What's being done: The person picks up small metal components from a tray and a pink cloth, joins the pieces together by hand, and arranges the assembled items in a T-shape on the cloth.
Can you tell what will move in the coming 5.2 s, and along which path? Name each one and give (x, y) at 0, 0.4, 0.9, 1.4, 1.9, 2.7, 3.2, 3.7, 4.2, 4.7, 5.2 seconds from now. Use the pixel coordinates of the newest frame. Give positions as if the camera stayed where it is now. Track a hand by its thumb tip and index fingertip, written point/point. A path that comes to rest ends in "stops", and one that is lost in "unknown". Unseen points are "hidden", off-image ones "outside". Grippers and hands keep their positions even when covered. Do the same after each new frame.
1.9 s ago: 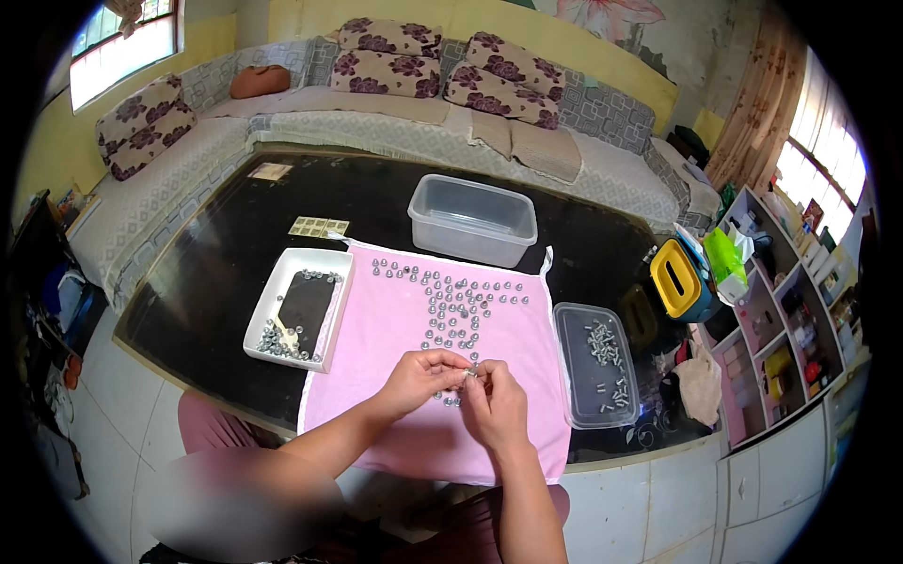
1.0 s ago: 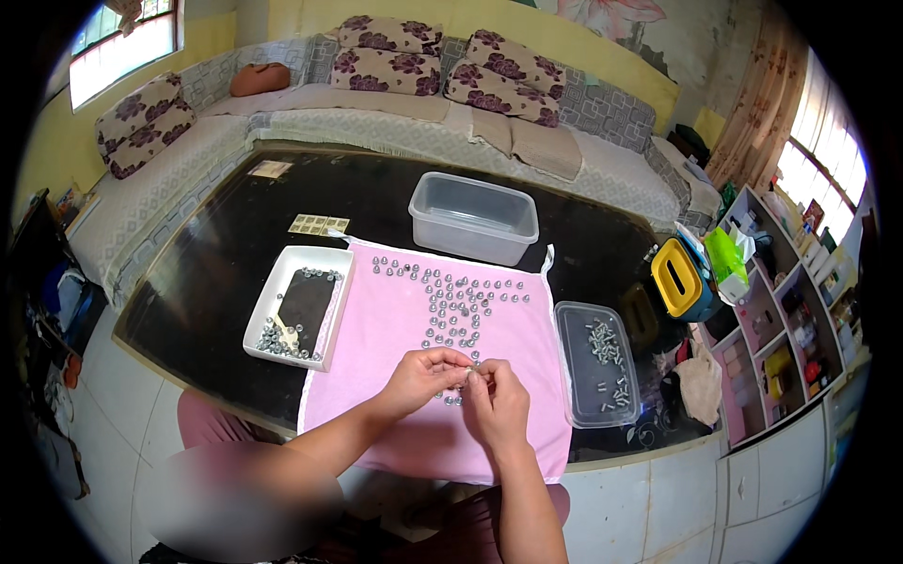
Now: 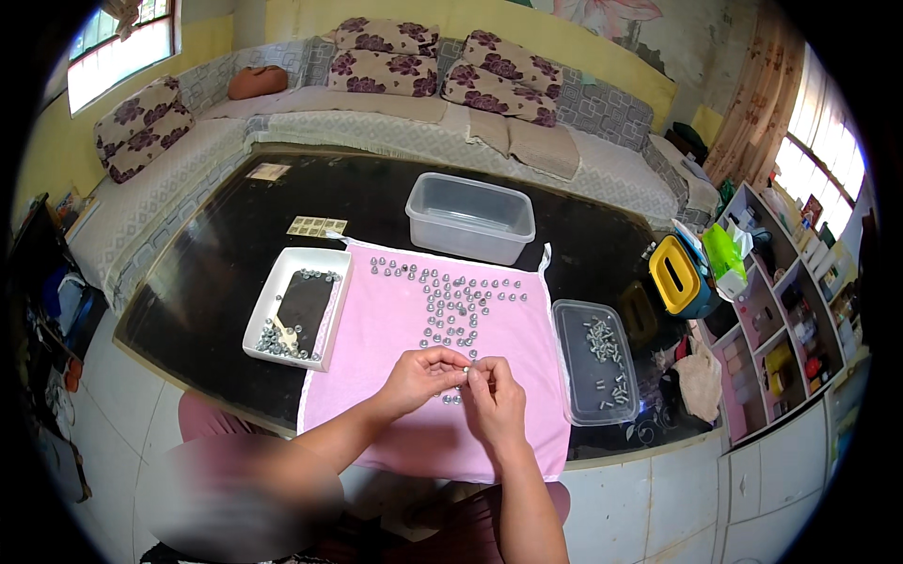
small metal nut-and-bolt pair: (467, 369) (469, 375) (470, 377) (470, 377) (469, 376) (466, 392) (472, 386) (477, 379) stops
small silver bolt: hidden hidden hidden hidden hidden hidden (605, 398) (574, 398) (541, 396) (507, 394) (489, 414)
left hand: (462, 376)/(467, 366) (465, 381)/(470, 371) (464, 381)/(469, 371) (465, 381)/(470, 372) (462, 383)/(465, 375) (459, 401)/(463, 394) (472, 377)/(474, 368) (402, 339)/(406, 331) (317, 281)/(315, 267) (332, 290)/(329, 284) (425, 339)/(435, 329)
right hand: (478, 367)/(477, 378) (478, 368)/(468, 389) (477, 368)/(468, 389) (478, 367)/(465, 383) (477, 369)/(464, 389) (470, 384)/(459, 415) (607, 398)/(609, 394) (593, 398)/(596, 396) (527, 386)/(529, 384) (516, 392)/(515, 387) (494, 410)/(494, 393)

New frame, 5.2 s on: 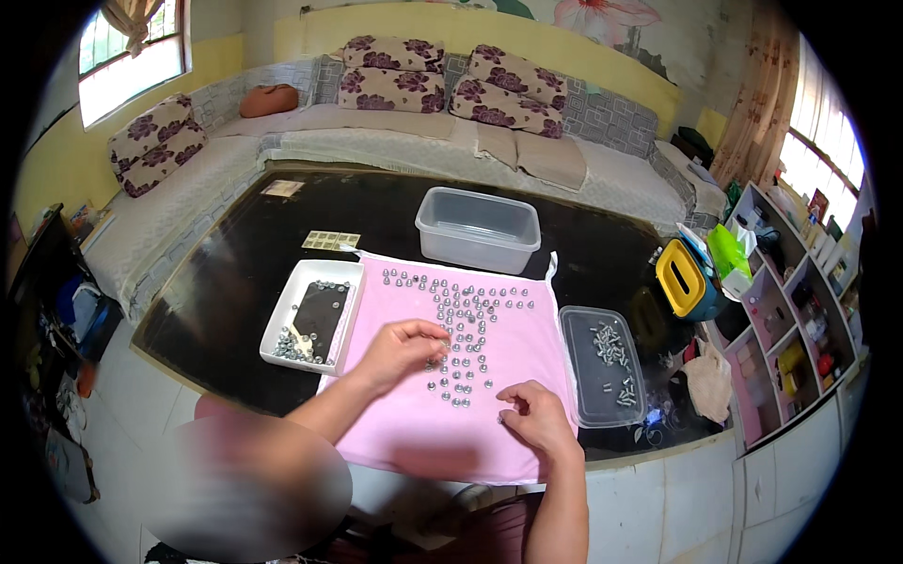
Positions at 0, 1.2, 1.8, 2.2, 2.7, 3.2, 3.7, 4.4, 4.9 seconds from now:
small silver bolt: (501, 419) (505, 405) (512, 394) (486, 385) stops
small silver nut: (447, 343) (477, 375) (476, 373) (482, 385) (485, 387) (480, 390) (485, 380) stops
left hand: (437, 346)/(447, 336) (469, 380)/(475, 370) (470, 379)/(475, 369) (477, 388)/(482, 379) (479, 391)/(482, 383) (478, 393)/(479, 386) (478, 384)/(483, 373) stops
right hand: (506, 414)/(505, 398) (509, 400)/(512, 396) (510, 395)/(518, 392) (491, 383)/(494, 388) (494, 379)/(496, 386) (487, 381)/(489, 386) (491, 382)/(490, 379) (494, 383)/(494, 385) (491, 385)/(494, 387)

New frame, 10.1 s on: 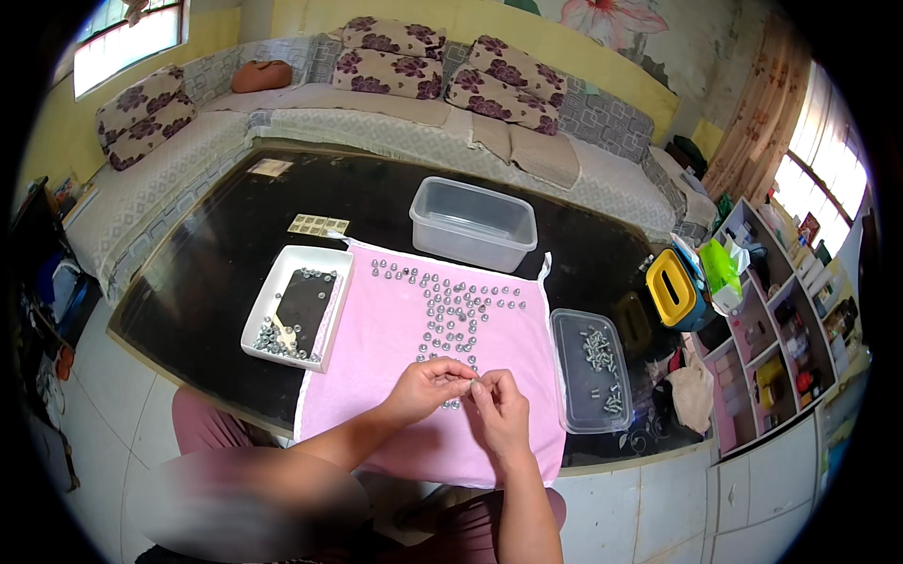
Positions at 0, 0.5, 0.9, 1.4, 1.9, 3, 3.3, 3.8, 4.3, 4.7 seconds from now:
small silver bolt: hidden hidden hidden hidden hidden hidden hidden (614, 399) (586, 393) (566, 391)
left hand: (467, 383)/(473, 376) (468, 390)/(472, 381) (469, 390)/(473, 382) (471, 391)/(474, 384) (469, 390)/(472, 384) (468, 393)/(472, 387) (464, 380)/(465, 373) (474, 400)/(476, 396) (387, 382)/(388, 376) (321, 301)/(321, 290)
right hand: (479, 381)/(479, 387) (481, 383)/(473, 392) (484, 380)/(472, 390) (487, 378)/(471, 390) (489, 378)/(468, 394) (500, 378)/(478, 407) (565, 377)/(558, 387) (611, 403)/(615, 400) (588, 398)/(592, 395) (582, 385)/(588, 384)

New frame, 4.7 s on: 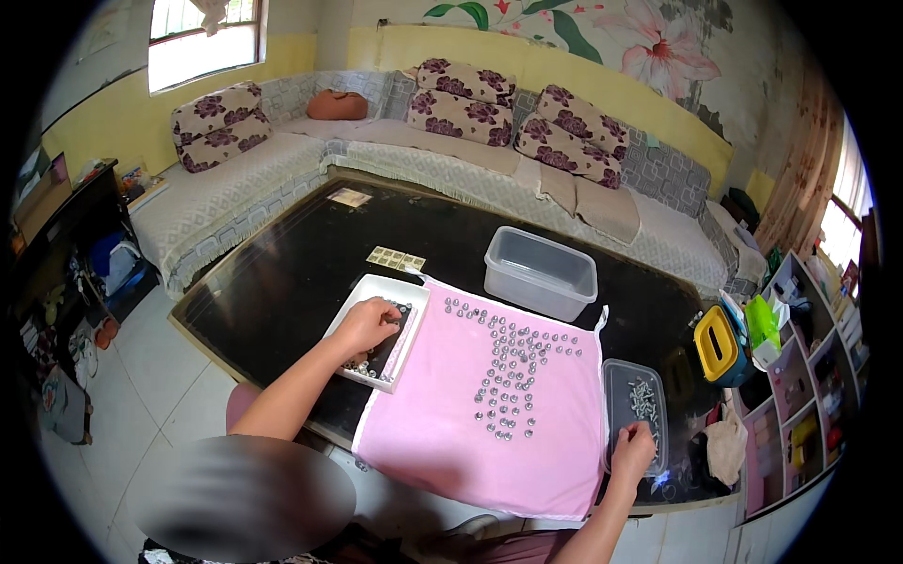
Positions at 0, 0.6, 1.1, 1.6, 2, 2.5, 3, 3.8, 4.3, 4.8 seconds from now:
small silver bolt: (610, 436) (576, 426) (526, 419) (520, 419) (519, 417) (521, 420) (519, 411) stops
small silver nut: hidden (456, 352) (521, 420) (515, 419) stops
left hand: (396, 328)/(397, 319) (454, 350)/(456, 348) (510, 420)/(514, 414) (510, 425)/(516, 412) (511, 423)/(517, 414) (511, 422)/(517, 414) (511, 418)/(516, 407) stops
right hand: (624, 433)/(631, 431) (559, 423)/(563, 421) (529, 421)/(534, 416) (522, 422)/(525, 419) (522, 421)/(526, 419) (526, 418)/(525, 418) (525, 415)/(523, 411) (531, 412)/(514, 429) (527, 414)/(519, 425) (522, 415)/(510, 428)

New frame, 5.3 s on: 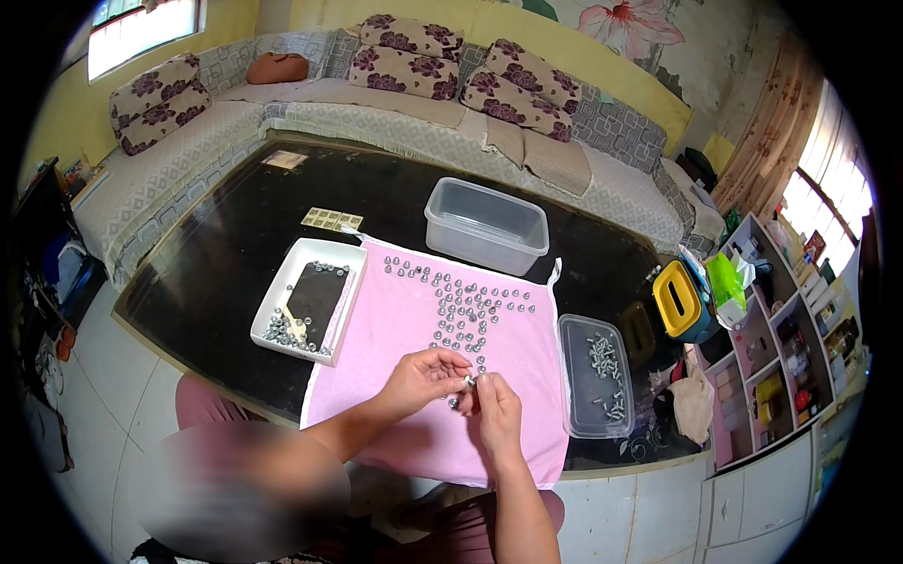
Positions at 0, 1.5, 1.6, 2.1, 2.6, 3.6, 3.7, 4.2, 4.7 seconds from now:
small silver bolt: (473, 379) (472, 385) (472, 382) (471, 381) (472, 380) (469, 387) (476, 394) (478, 402) (481, 408)
small silver nut: (468, 379) (470, 385) (470, 382) (470, 381) (470, 380) (467, 387) (474, 396) (478, 403) (481, 410)
right hand: (483, 374)/(468, 391) (484, 375)/(461, 389) (484, 375)/(462, 388) (482, 374)/(463, 388) (481, 375)/(462, 388) (525, 372)/(503, 390) (565, 369)/(552, 384) (601, 405)/(608, 398) (583, 397)/(586, 396)

